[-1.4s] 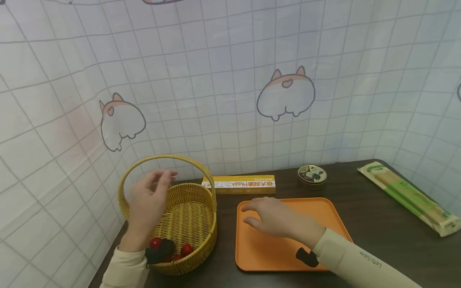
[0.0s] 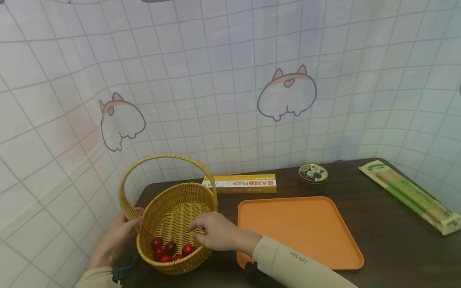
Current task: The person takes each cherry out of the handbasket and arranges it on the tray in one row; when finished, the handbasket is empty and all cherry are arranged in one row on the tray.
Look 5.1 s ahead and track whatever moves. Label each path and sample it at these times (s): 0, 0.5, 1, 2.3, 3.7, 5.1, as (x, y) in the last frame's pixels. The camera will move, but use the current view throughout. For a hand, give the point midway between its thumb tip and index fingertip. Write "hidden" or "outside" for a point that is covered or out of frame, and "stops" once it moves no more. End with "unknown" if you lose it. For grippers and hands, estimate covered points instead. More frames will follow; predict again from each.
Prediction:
red cherry: (188, 250) (188, 250) (188, 250) (180, 234) (244, 207) (245, 218)
left hand: (148, 210) (150, 218) stops
right hand: (192, 229) (190, 234) (183, 244) (178, 232) (239, 206) (242, 216)

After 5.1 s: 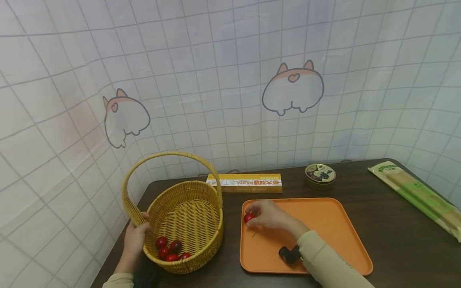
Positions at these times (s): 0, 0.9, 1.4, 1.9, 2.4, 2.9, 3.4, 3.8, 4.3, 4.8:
red cherry: (185, 256) (185, 256) (185, 256) (185, 256) (185, 256) (184, 257) (186, 255) (186, 255) (186, 253) (185, 241)
right hand: (245, 216) (228, 205) (199, 225) (183, 244) (183, 246) (187, 251) (188, 252) (188, 252) (187, 250) (183, 239)

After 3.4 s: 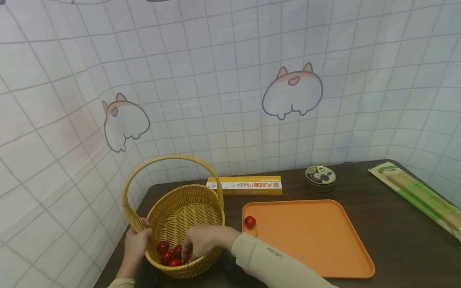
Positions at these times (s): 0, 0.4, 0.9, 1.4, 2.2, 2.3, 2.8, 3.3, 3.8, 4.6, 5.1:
red cherry: (187, 259) (186, 259) (186, 257) (185, 245) (209, 228) (214, 229) (233, 227) (252, 217) (267, 212) (264, 222) (264, 220)
right hand: (189, 256) (189, 256) (188, 254) (183, 243) (206, 225) (210, 226) (229, 224) (249, 217) (263, 209) (262, 218) (262, 216)

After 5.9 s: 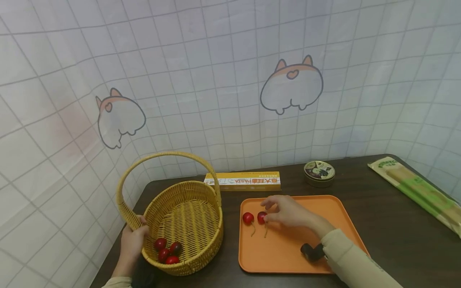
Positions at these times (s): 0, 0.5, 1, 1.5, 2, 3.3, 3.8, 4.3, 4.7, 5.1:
red cherry: (172, 260) (172, 260) (172, 260) (172, 260) (172, 260) (172, 260) (176, 262) (178, 262) (180, 249) (191, 232)
right hand: (260, 209) (240, 204) (193, 226) (187, 234) (189, 245) (178, 252) (179, 256) (179, 256) (178, 246) (187, 230)

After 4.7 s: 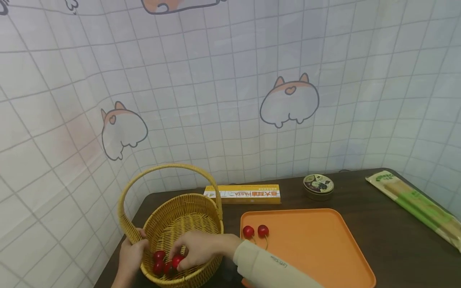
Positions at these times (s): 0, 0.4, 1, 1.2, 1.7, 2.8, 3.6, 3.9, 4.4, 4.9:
red cherry: (179, 262) (191, 243) (225, 237) (236, 236) (256, 226) (279, 228) stops
right hand: (177, 258) (187, 241) (219, 234) (231, 234) (251, 224) (273, 225) stops

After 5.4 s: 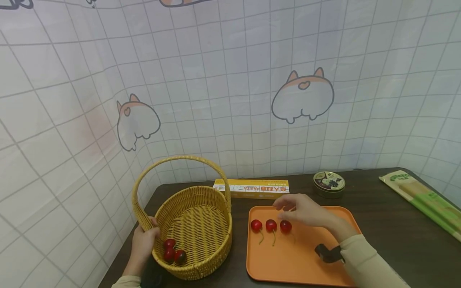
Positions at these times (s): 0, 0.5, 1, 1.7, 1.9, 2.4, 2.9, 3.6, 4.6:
dark red cherry: (180, 257) (180, 257) (180, 257) (180, 257) (180, 257) (182, 261) (181, 263) (183, 261) (204, 233)
right hand: (274, 209) (242, 218) (203, 234) (186, 250) (185, 253) (187, 255) (184, 259) (183, 259) (203, 233)

